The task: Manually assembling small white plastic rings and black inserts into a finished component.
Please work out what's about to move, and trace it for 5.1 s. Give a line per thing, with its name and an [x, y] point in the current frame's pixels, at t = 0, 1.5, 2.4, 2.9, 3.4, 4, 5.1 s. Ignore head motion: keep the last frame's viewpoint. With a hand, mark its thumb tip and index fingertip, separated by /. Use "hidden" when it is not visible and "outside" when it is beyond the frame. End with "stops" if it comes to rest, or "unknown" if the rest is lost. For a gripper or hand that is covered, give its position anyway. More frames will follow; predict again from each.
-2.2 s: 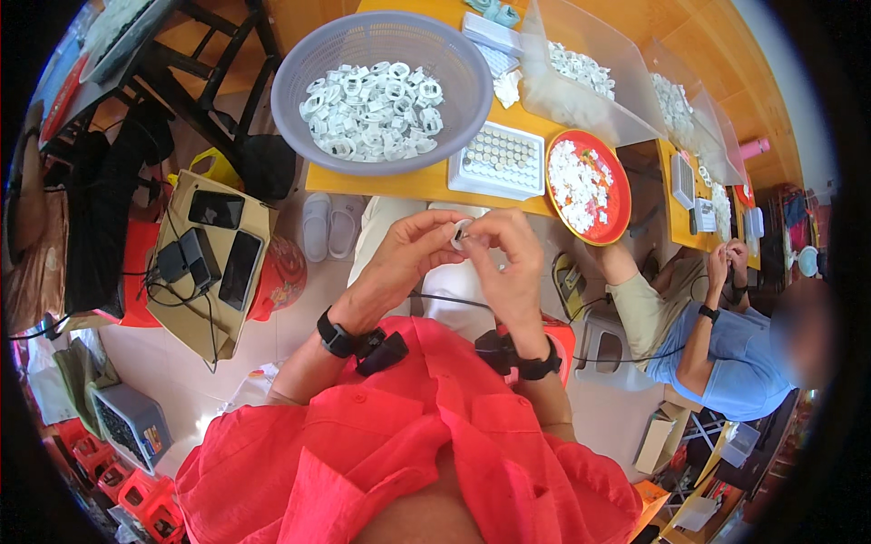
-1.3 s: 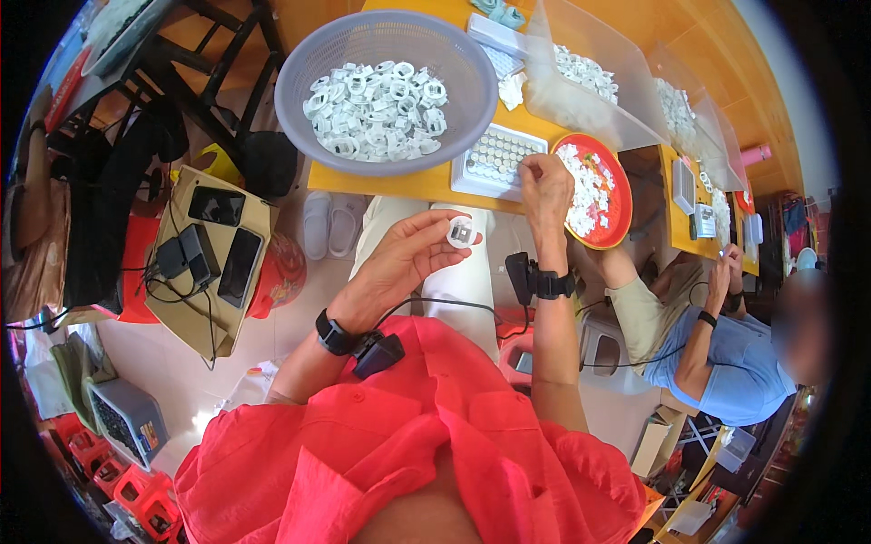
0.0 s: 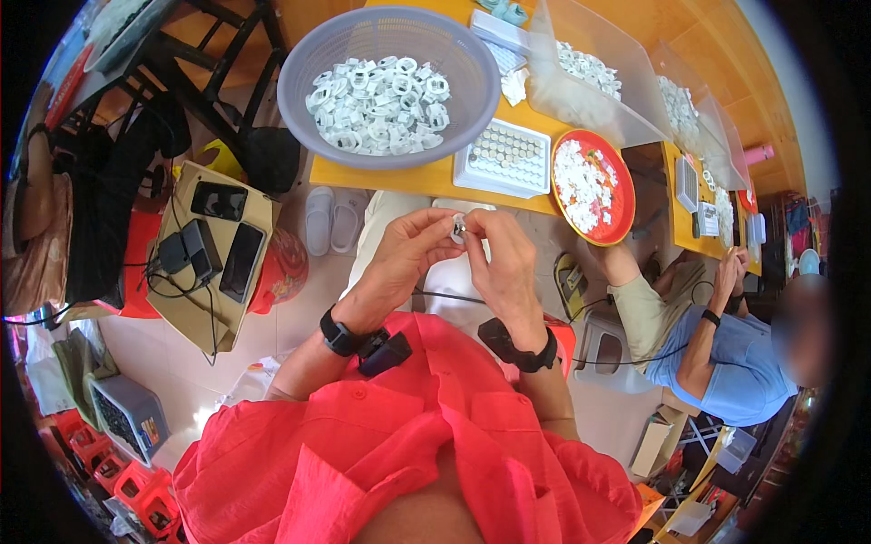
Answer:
white plastic ring housing: [457, 228] [449, 242] [458, 238] [457, 240] [457, 238] [424, 235] [440, 248]
left hand: [446, 221]/[461, 214] [445, 231]/[454, 226] [453, 235]/[461, 226] [449, 236]/[460, 230] [448, 232]/[461, 227] [412, 229]/[426, 222] [428, 240]/[441, 236]
right hand: [474, 233]/[475, 221] [466, 242]/[459, 230] [464, 240]/[470, 231] [460, 238]/[465, 229] [459, 238]/[467, 224] [566, 226]/[566, 220] [601, 213]/[605, 210]

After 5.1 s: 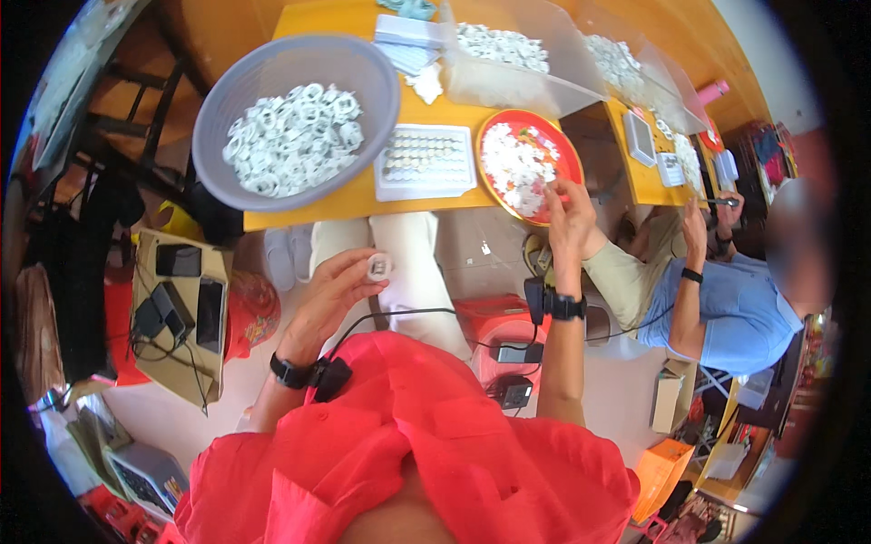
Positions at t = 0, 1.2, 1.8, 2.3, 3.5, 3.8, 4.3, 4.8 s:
small white plastic cover: [548, 188] [391, 267] [388, 278] [388, 271] [388, 262] stops
left hand: [364, 262]/[379, 255] [369, 263]/[389, 252] [375, 265]/[394, 257] [378, 258]/[398, 249] [387, 261]/[394, 251] [388, 263]/[392, 255] [381, 257]/[387, 247] [389, 272]/[393, 245]
right hand: [547, 193]/[551, 188] [403, 272]/[396, 256] [400, 276]/[395, 266] [398, 268]/[392, 261] [394, 262]/[399, 262] [390, 263]/[397, 265] [393, 264]/[398, 255] [401, 263]/[400, 250]

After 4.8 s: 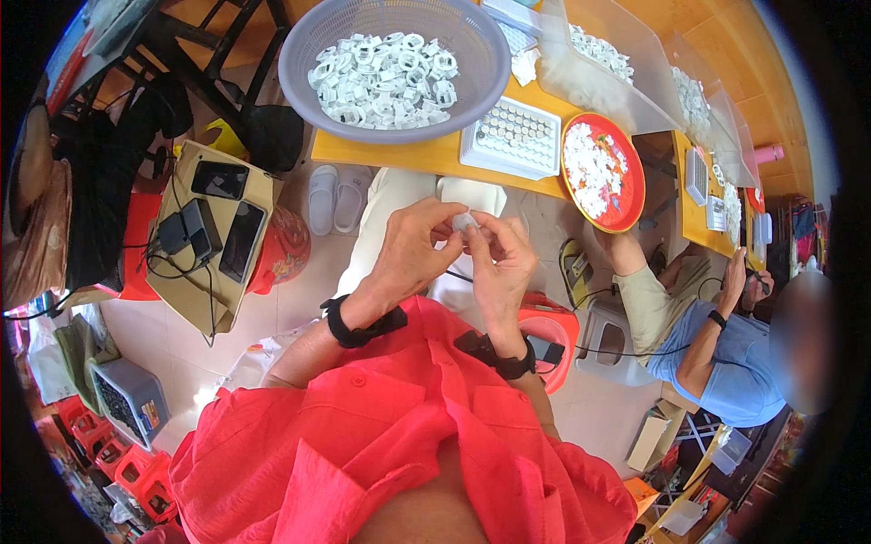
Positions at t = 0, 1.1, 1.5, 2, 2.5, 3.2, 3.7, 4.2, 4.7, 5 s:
white plastic ring housing: hidden hidden hidden hidden hidden [423, 137] [446, 223] [452, 257] [544, 260] [515, 271]
left hand: [458, 235]/[469, 209] [461, 220]/[469, 202] [448, 216]/[458, 203] [432, 210]/[442, 193] [408, 197]/[420, 189] [401, 172]/[433, 170] [429, 214]/[464, 207] [434, 262]/[463, 234] [525, 256]/[538, 239] [507, 250]/[520, 254]
right hand: [472, 229]/[474, 216] [476, 228]/[482, 225] [466, 225]/[471, 224] [615, 73]/[616, 62] [440, 96]/[432, 90] [440, 149]/[443, 124] [459, 253]/[490, 226] [468, 284]/[500, 258] [532, 280]/[561, 253] [520, 287]/[534, 252]

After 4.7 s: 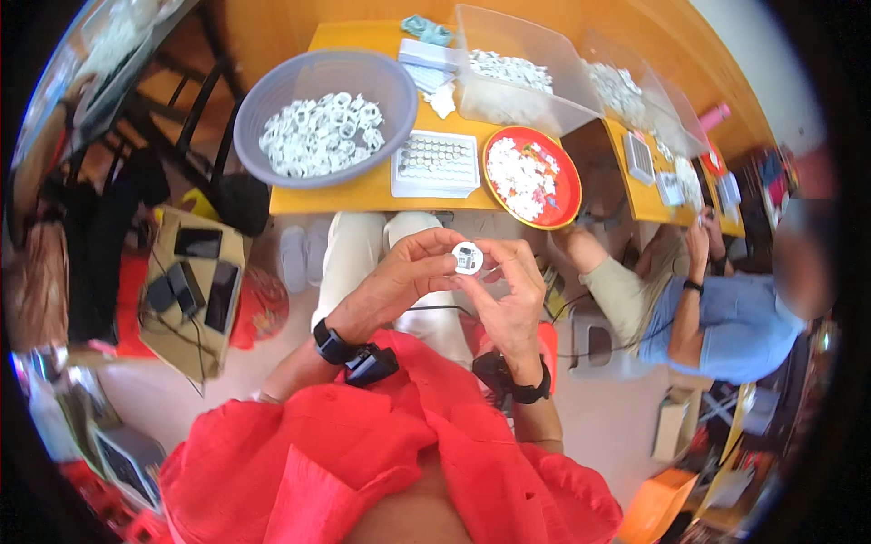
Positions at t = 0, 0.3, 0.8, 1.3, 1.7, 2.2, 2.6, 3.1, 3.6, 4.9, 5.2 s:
white plastic ring housing: [467, 257] [449, 275] [424, 268] [373, 251] [374, 249] [382, 242] [390, 233] [389, 237] [390, 240] [370, 240] [373, 239]
silver button cell: hidden hidden hidden hidden hidden hidden [412, 218] [391, 234] hidden hidden hidden
left hand: [447, 256]/[460, 242] [436, 257]/[454, 261] [412, 256]/[432, 254] [359, 244]/[382, 237] [358, 243]/[381, 236] [365, 232]/[389, 227] [374, 229]/[394, 217] [380, 236]/[393, 222] [385, 242]/[394, 230] [353, 238]/[369, 227] [355, 235]/[372, 225]
right hand: [461, 277]/[477, 245] [458, 289]/[458, 253] [527, 211]/[530, 205] [471, 177]/[473, 170] [443, 171]/[449, 167] [440, 172]/[443, 170] [420, 222]/[420, 211] [406, 239]/[401, 234] [403, 245]/[399, 243] [411, 170]/[414, 167] [415, 173]/[413, 166]

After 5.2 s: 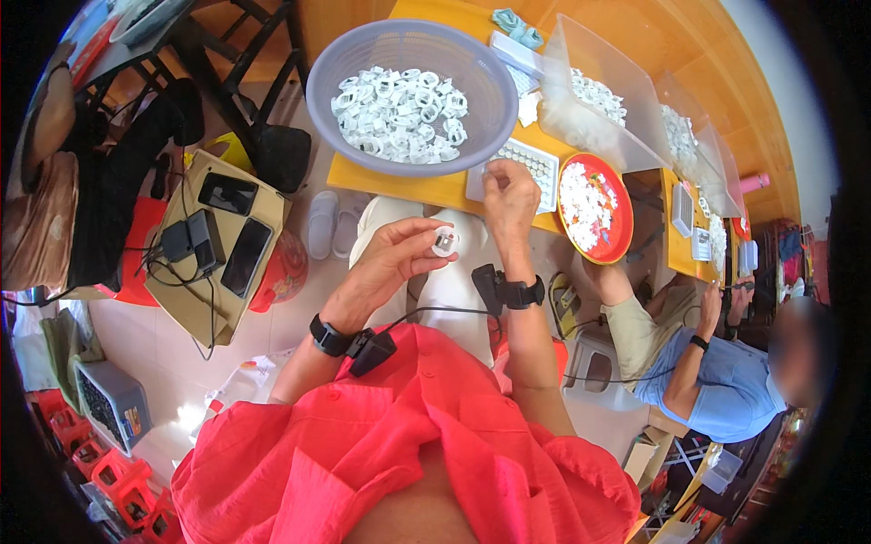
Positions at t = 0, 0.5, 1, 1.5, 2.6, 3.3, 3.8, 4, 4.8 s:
white plastic ring housing: [445, 241] [457, 244] [453, 247] [449, 255] [451, 253] [455, 254] [457, 256] [458, 255] [470, 267]
small white plastic cover: hidden hidden hidden hidden hidden hidden [590, 220] [589, 216] [475, 266]
left hand: [428, 234]/[445, 225] [442, 237]/[457, 228] [445, 240]/[456, 231] [444, 246]/[453, 238] [443, 246]/[454, 242] [446, 243]/[456, 241] [449, 249]/[460, 246] [450, 244]/[461, 243] [462, 253]/[476, 248]
right hand: [492, 178]/[492, 170] [472, 246]/[482, 240] [469, 249]/[473, 243] [460, 251]/[462, 243] [454, 255]/[465, 236] [597, 225]/[599, 221] [589, 224]/[590, 218] [590, 218]/[588, 213] [486, 269]/[486, 256]

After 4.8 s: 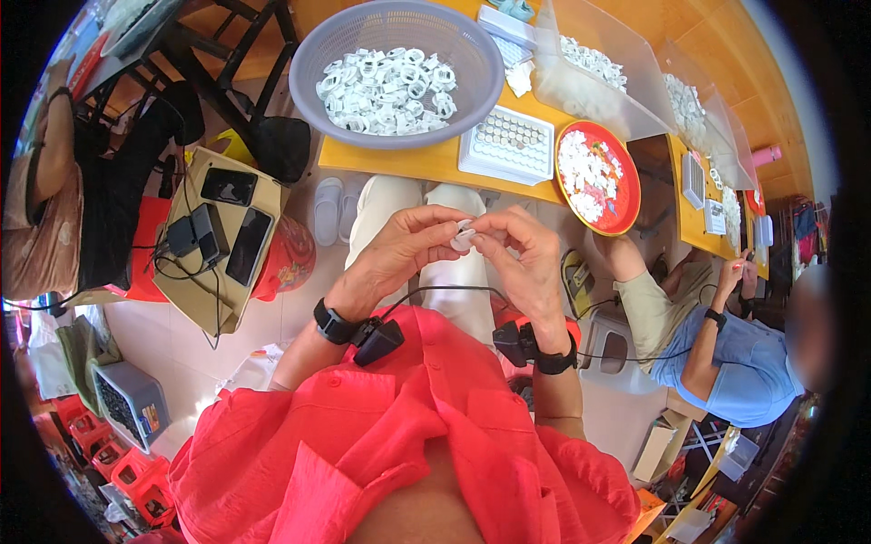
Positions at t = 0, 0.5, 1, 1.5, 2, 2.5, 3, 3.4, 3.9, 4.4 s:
left hand: [452, 224]/[468, 219] [455, 230]/[470, 223] [455, 230]/[469, 223] [464, 230]/[471, 226] [462, 234]/[468, 226] [456, 234]/[460, 231] [456, 244]/[466, 224] [453, 250]/[460, 236] [456, 245]/[463, 231] [455, 221]/[461, 208]
right hand: [478, 240]/[477, 226] [477, 244]/[477, 231] [473, 239]/[474, 232] [477, 236]/[482, 229] [470, 239]/[472, 234] [460, 238]/[466, 238] [476, 237]/[477, 232] [474, 239]/[475, 233] [480, 238]/[479, 231] [473, 227]/[474, 221]

